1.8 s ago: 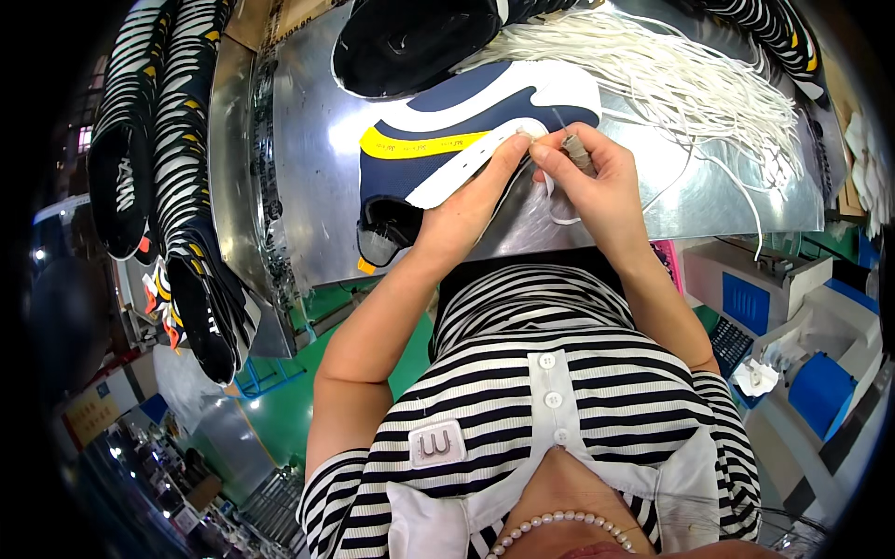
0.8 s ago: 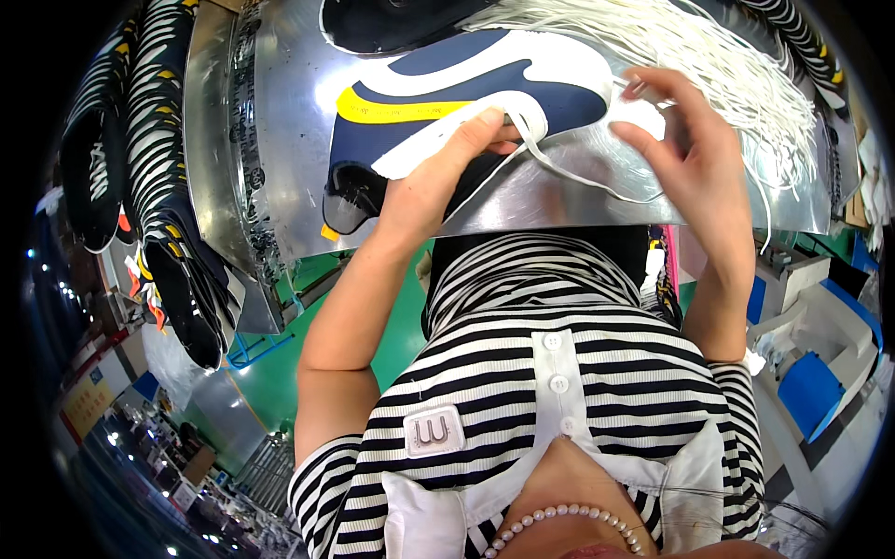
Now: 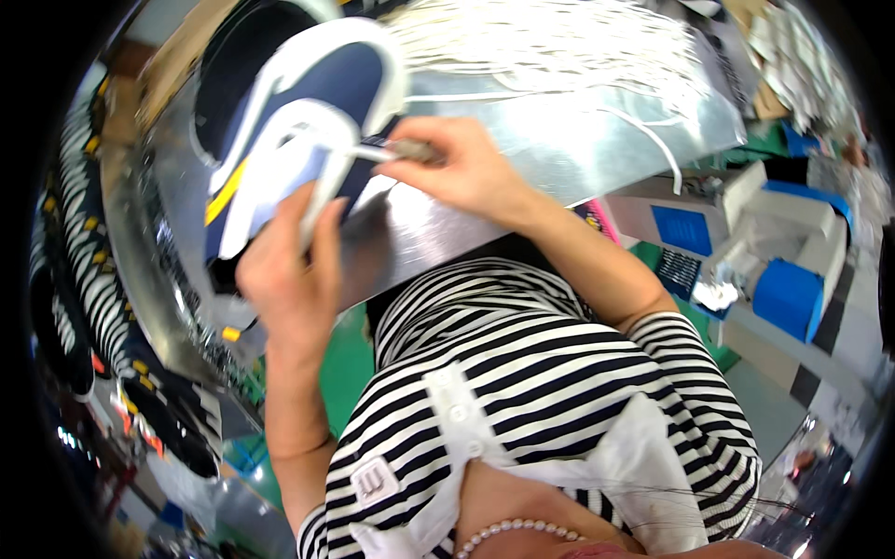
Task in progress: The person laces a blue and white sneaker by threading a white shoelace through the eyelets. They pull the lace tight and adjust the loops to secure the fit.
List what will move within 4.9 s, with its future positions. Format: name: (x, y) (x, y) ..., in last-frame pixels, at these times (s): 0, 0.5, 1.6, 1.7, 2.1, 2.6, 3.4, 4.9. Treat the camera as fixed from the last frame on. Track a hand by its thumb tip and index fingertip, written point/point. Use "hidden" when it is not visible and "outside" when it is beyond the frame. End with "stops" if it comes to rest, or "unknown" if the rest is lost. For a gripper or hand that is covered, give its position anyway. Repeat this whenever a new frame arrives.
blue and white sneaker upper: (298, 147) (274, 121) (367, 172) (366, 172) (363, 178) (346, 157) (365, 152) (405, 161)
white shoelace: (366, 151) (433, 210) (421, 176) (420, 176) (393, 153) (425, 211) (420, 174) (356, 156)
lacing awl: (410, 150) (561, 278) (452, 178) (451, 178) (415, 167) (499, 100) (512, 80) (533, 114)
left hand: (331, 205)/(318, 188) (296, 182)/(278, 150) (398, 165)/(383, 170) (396, 166)/(380, 169) (397, 193)/(403, 173) (366, 185)/(357, 162) (391, 172)/(363, 191) (247, 228)/(248, 221)
right hand: (383, 172)/(392, 162) (542, 293)/(540, 278) (442, 185)/(447, 181) (438, 182)/(447, 179) (407, 187)/(419, 165) (455, 132)/(477, 89) (492, 84)/(499, 74) (493, 125)/(514, 100)

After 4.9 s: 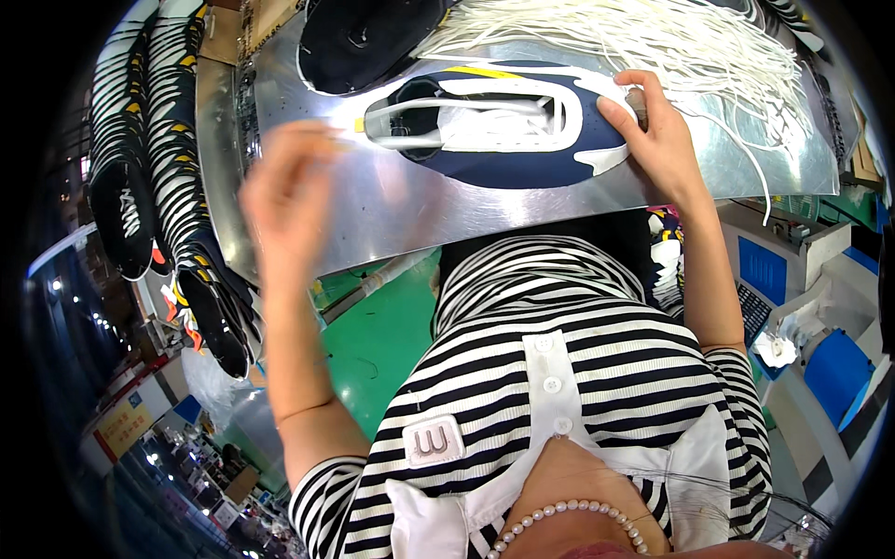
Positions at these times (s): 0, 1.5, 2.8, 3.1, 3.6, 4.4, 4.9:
blue and white sneaker upper: (503, 123) (485, 129) (483, 136) (477, 129) (478, 126) (467, 144) (466, 141)
white shoelace: (454, 106) (537, 146) (480, 110) (526, 122) (520, 124) (507, 168) (520, 173)
lacing awl: (636, 103) (582, 133) hidden (555, 130) (535, 151) (521, 137) (530, 141)
left hand: (336, 152)/(337, 147) (507, 116)/(500, 111) (378, 163)/(362, 150) (501, 157)/(486, 137) (507, 159)/(487, 140) (501, 183)/(490, 178) (507, 193)/(495, 182)
right hand: (595, 106)/(619, 86) (553, 126)/(559, 117) (540, 62)/(542, 47) (556, 134)/(555, 116) (527, 154)/(533, 143) (515, 141)/(499, 129) (508, 155)/(501, 145)

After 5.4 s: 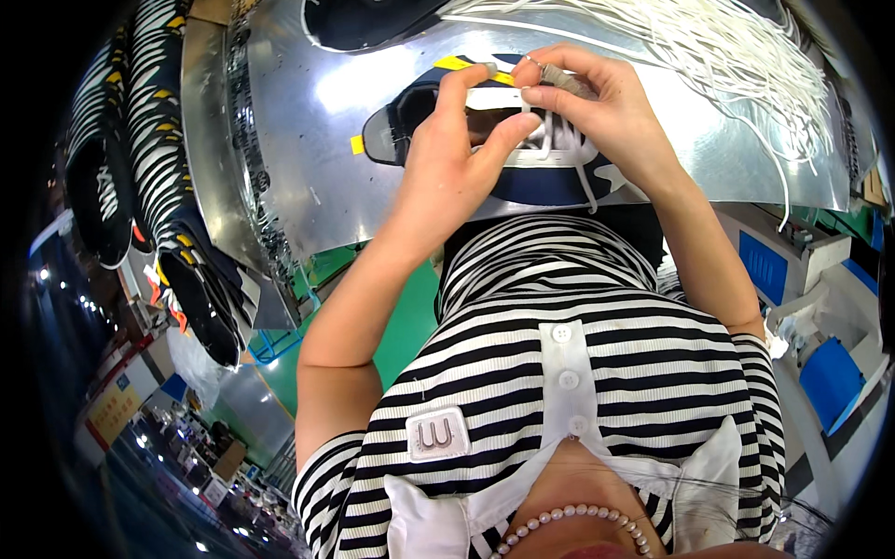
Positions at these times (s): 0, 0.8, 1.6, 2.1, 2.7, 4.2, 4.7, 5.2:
blue and white sneaker upper: (499, 129) (500, 117) (514, 102) (510, 69) (496, 84) (497, 97) (492, 96) (492, 117)
white shoelace: (548, 133) hidden (549, 104) (561, 82) (532, 75) (538, 126) (537, 139) (535, 121)
lacing awl: (559, 77) hidden (587, 161) (607, 110) (586, 72) (672, 125) (552, 92) (567, 74)
left hand: (537, 126)/(486, 81) (521, 135)/(518, 91) (538, 159)/(528, 116) (555, 127)/(540, 107) (533, 108)/(520, 84) (523, 150)/(516, 141) (525, 147)/(521, 140) (523, 111)/(474, 65)
right hand: (531, 93)/(519, 80) (528, 122)/(539, 100) (570, 170)/(581, 160) (572, 117)/(571, 112) (559, 74)/(560, 58) (645, 135)/(653, 120) (539, 93)/(533, 80) (531, 84)/(528, 83)

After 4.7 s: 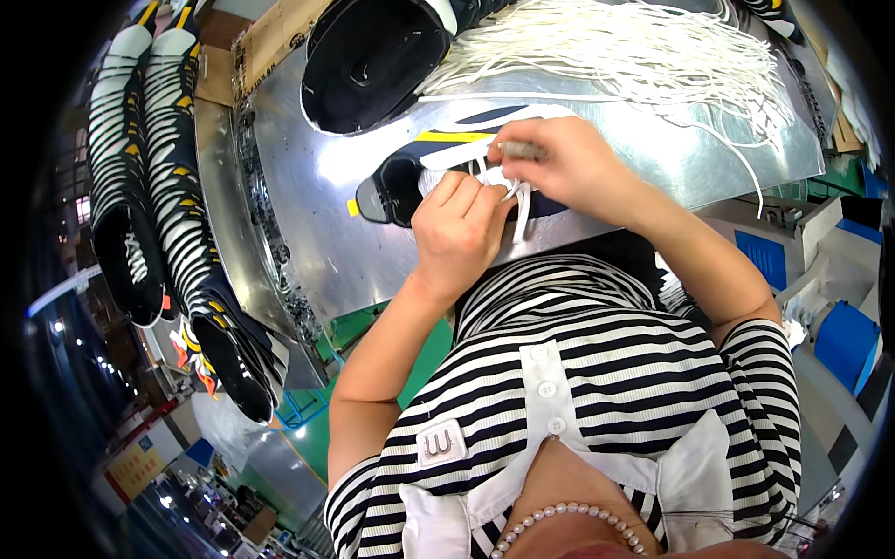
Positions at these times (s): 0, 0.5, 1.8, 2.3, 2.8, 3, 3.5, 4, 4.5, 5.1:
blue and white sneaker upper: (473, 161) (473, 179) (474, 186) (481, 182) (473, 185) (474, 195) (471, 187) (475, 149) (470, 166) (477, 163)
white shoelace: (515, 193) (508, 176) (509, 174) (509, 171) (504, 173) (499, 192) (486, 175) (500, 133) (495, 154) (492, 148)
lacing awl: (520, 150) (531, 130) (579, 167) (568, 138) (544, 145) (527, 170) (511, 167) (532, 196) (548, 153) (536, 143)
left hand: (507, 201)/(501, 196) (498, 171)/(454, 135) (497, 171)/(467, 143) (500, 187)/(467, 139) (489, 163)/(434, 132) (486, 171)/(443, 133) (468, 160)/(449, 135) (473, 131)/(447, 109) (474, 186)/(464, 169) (499, 187)/(479, 172)
right hand: (509, 153)/(503, 141) (502, 145)/(500, 144) (566, 173)/(561, 151) (532, 140)/(528, 122) (511, 159)/(506, 139) (516, 177)/(496, 162) (512, 163)/(492, 152) (509, 205)/(506, 188) (512, 158)/(519, 155) (500, 152)/(501, 148)

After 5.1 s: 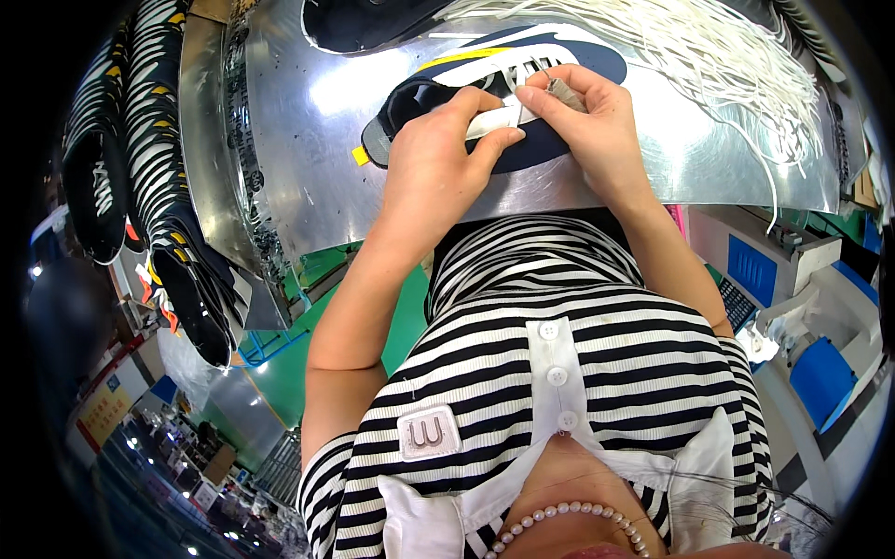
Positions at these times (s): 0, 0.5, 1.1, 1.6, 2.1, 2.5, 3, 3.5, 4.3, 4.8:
blue and white sneaker upper: (496, 98) (496, 91) (495, 118) (465, 147) (248, 39) stops
white shoelace: (520, 84) (535, 77) (550, 109) (517, 122) (246, 44) (250, 37) stops
lacing awl: (564, 92) (561, 135) (583, 51) (554, 62) (477, 69) (479, 90) (527, 166) (443, 84) (459, 101) (504, 49)
blue and white sneaker upper: (375, 20) (375, 20) (375, 20) (375, 20) (375, 20) outside (308, 133) (335, 141) (339, 131) (365, 98)
white shoelace: hidden hidden hidden hidden hidden hidden (459, 228) (622, 168) (473, 159) (469, 139)
left hand: (513, 131)/(492, 111) (516, 126)/(495, 101) (518, 155)/(506, 137) (443, 199)/(428, 165) (310, 8)/(298, 15) (314, 28)/(297, 33) (427, 123)/(414, 94) (360, 83)/(407, 117) (412, 101)/(421, 101) (431, 106)/(430, 85)
right hand: (521, 93)/(522, 90) (548, 132)/(561, 133) (568, 57)/(571, 43) (549, 68)/(544, 64) (480, 73)/(484, 65) (486, 100)/(485, 86) (490, 217)/(477, 199) (412, 97)/(420, 82) (449, 111)/(456, 98) (464, 94)/(466, 80)

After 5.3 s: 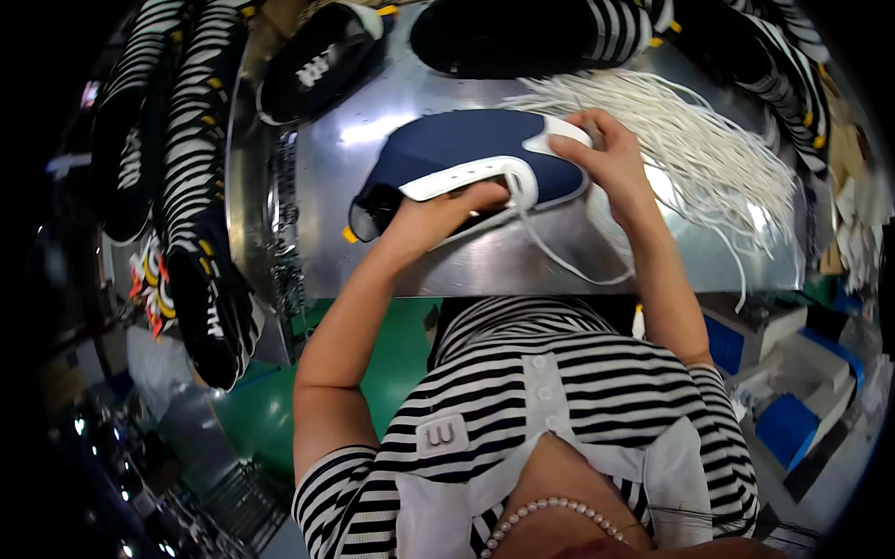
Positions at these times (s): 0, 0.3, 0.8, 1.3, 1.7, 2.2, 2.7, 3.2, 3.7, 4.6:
lacing awl: (592, 129) (580, 138) (587, 183) (576, 250) (663, 266) (743, 174) (697, 177) (580, 169) (573, 166) (612, 227)
blue and white sneaker upper: (473, 170) (462, 180) (469, 173) (477, 95) (503, 158) (506, 158) (513, 148) (485, 212) (494, 204) (479, 209)
white shoelace: (566, 266) (555, 264) (544, 173) (497, 170) (613, 250) (703, 205) (634, 195) (541, 212) (532, 203) (524, 193)
left hand: (496, 182)/(500, 185) (477, 181)/(471, 154) (488, 203)/(482, 186) (433, 147)/(424, 130) (491, 182)/(487, 162) (676, 226)/(700, 195) (472, 169)/(457, 126) (483, 234)/(479, 206) (516, 202)/(495, 198) (483, 234)/(499, 224)
right hand: (550, 146)/(561, 131) (536, 153)/(548, 136) (562, 181)/(561, 174) (567, 261)/(573, 252) (639, 280)/(630, 266) (718, 169)/(710, 162) (679, 185)/(668, 172) (548, 178)/(547, 168) (559, 174)/(560, 164) (596, 240)/(590, 222)

